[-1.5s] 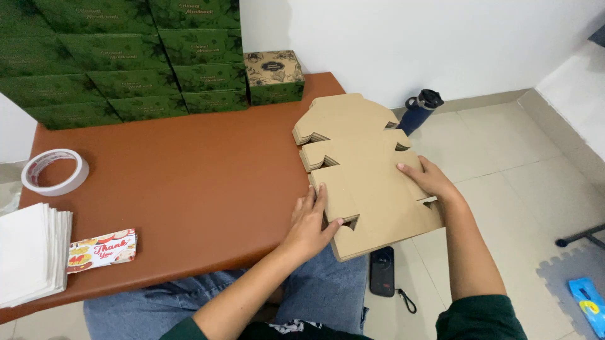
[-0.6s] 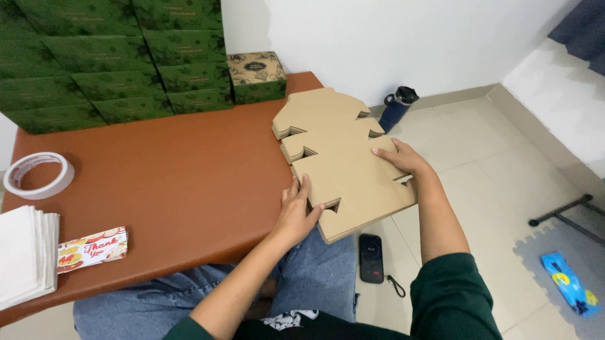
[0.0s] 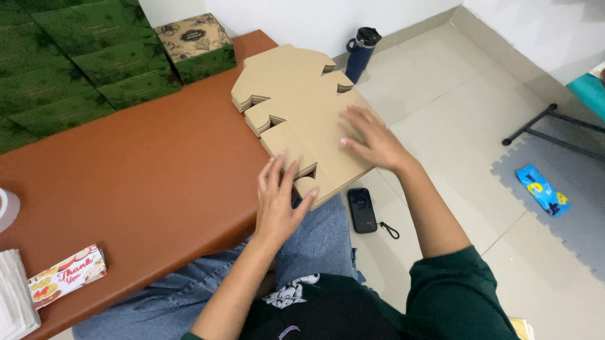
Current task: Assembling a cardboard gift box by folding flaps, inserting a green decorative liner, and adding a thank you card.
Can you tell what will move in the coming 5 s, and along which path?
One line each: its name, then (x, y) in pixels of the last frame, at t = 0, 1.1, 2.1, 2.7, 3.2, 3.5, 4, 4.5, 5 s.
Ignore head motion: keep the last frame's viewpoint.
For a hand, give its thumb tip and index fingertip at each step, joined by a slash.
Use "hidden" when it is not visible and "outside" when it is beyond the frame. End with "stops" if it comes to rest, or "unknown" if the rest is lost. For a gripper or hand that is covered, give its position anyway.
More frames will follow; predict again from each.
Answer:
green and brown gift box blank: hidden (310, 115) (187, 191) (168, 190) (172, 185) (177, 182) (175, 182) (183, 199) (179, 180)
left hand: (317, 193)/(298, 162) (321, 169)/(317, 173) (152, 310)/(153, 294) (164, 250)/(152, 250) (183, 240)/(175, 216) (185, 234)/(173, 210) (213, 253)/(178, 213) (152, 287)/(175, 254) (121, 214)/(106, 200)
right hand: (343, 140)/(341, 114) (364, 166)/(348, 158) (238, 251)/(226, 244) (221, 220)/(212, 218) (207, 222)/(197, 202) (199, 256)/(178, 218) (237, 234)/(225, 185) (271, 213)/(241, 205) (239, 159)/(237, 154)

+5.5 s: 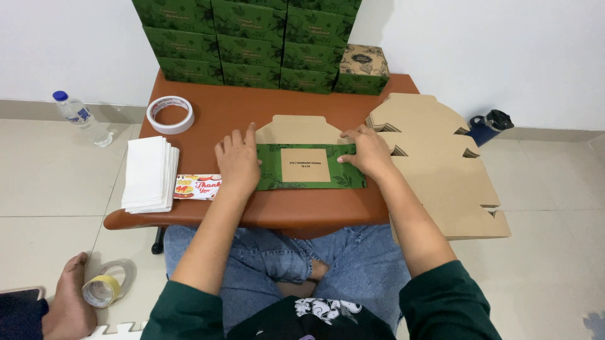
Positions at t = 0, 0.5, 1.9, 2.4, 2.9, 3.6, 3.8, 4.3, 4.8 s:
green and brown gift box blank: (304, 158) (306, 156) (305, 160) (312, 109) (303, 154) (298, 146) (293, 144) (300, 148) (294, 139)
left hand: (257, 164)/(250, 127) (272, 151)/(249, 130) (275, 161)/(263, 127) (256, 117)/(263, 107) (258, 167)/(260, 160) (257, 140)/(252, 123) (253, 136)/(254, 128) (247, 140)/(243, 121) (263, 122)/(253, 106)
right hand: (343, 162)/(343, 140) (279, 166)/(284, 144) (339, 153)/(346, 135) (360, 117)/(365, 112) (351, 167)/(343, 160) (338, 144)/(346, 129) (323, 140)/(322, 123) (252, 151)/(256, 130) (323, 126)/(331, 110)

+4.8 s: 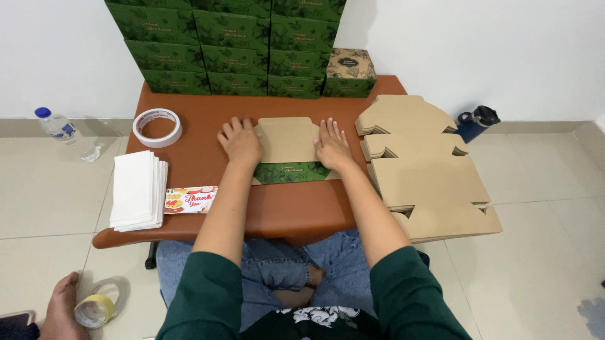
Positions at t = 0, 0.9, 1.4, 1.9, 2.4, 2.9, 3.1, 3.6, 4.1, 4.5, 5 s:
green and brown gift box blank: (288, 153) (294, 155) (297, 163) (294, 161) stops
left hand: (257, 138)/(246, 123) (273, 133)/(276, 134) (254, 134)/(256, 118) (282, 138)/(285, 134) (289, 145)/(287, 130) (270, 140)/(282, 129) (272, 140)/(282, 129) (267, 141)/(258, 121) (265, 146)/(253, 126) (289, 173)/(275, 144) (292, 140)/(280, 124)
right hand: (316, 139)/(324, 122) (318, 137)/(314, 130) (278, 152)/(274, 135) (301, 146)/(298, 130) (326, 158)/(349, 143) (302, 162)/(308, 146) (298, 156)/(308, 142) (300, 132)/(309, 117) stops

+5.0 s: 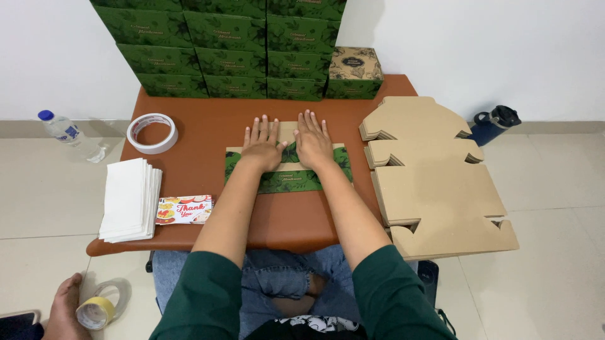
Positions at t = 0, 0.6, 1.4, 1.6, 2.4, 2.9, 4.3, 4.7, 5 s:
green and brown gift box blank: (286, 159) (290, 153) (252, 166) (250, 169) (256, 164) stops
left hand: (286, 138)/(274, 121) (281, 127)/(274, 117) (170, 132)/(165, 132) (169, 169)/(165, 169) (165, 174)/(158, 173) (203, 166)/(202, 161) (309, 199)/(318, 180) stops
right hand: (297, 130)/(301, 115) (287, 206)/(292, 177) (302, 180)/(308, 166) (287, 175)/(305, 149) (338, 164)/(338, 143) (333, 178)/(333, 163) (336, 173)/(337, 156) (331, 204)/(321, 178) (346, 198)/(343, 176)

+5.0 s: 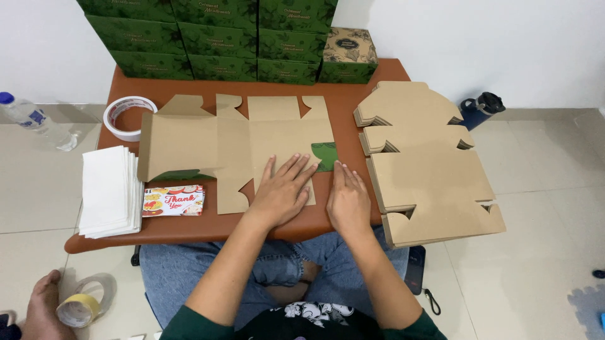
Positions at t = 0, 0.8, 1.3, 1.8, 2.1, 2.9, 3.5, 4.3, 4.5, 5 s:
green and brown gift box blank: (246, 148) (243, 147) (242, 146) (242, 142) (241, 143) (236, 140) (238, 139) (235, 137) (236, 138) (259, 154)
left hand: (306, 190)/(315, 169) (282, 216)/(280, 167) (270, 170)/(273, 147) (267, 160)/(261, 147) (268, 161)/(260, 150) (218, 222)/(221, 211) (246, 198)/(234, 171) (166, 188)/(148, 164) (159, 175)/(158, 175) (170, 125)/(168, 121)
right hand: (340, 186)/(337, 163) (335, 193)/(313, 181) (323, 191)/(317, 164) (305, 190)/(303, 170) (277, 195)/(268, 173) (256, 197)/(244, 180) (257, 195)/(241, 175) (334, 168)/(347, 141) (331, 172)/(337, 153) (322, 222)/(326, 219)

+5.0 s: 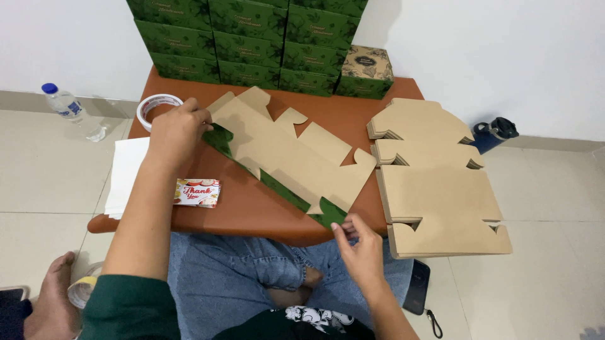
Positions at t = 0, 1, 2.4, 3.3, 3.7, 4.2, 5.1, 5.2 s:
green and brown gift box blank: (282, 159) (282, 161) (273, 155) (270, 154) (270, 156) (267, 153) (275, 149) (277, 150)
left hand: (204, 126)/(203, 122) (318, 221)/(294, 186) (317, 202)/(320, 194) (317, 202)/(318, 195) (314, 204)/(319, 194) (311, 203)/(317, 194) (321, 173)/(324, 147) (313, 170)/(320, 148)
right hand: (336, 228)/(339, 226) (342, 213)/(366, 188) (330, 184)/(336, 168) (304, 156)/(297, 144) (296, 150)/(298, 132) (288, 144)/(278, 133) (359, 212)/(368, 197) (347, 218)/(356, 203)

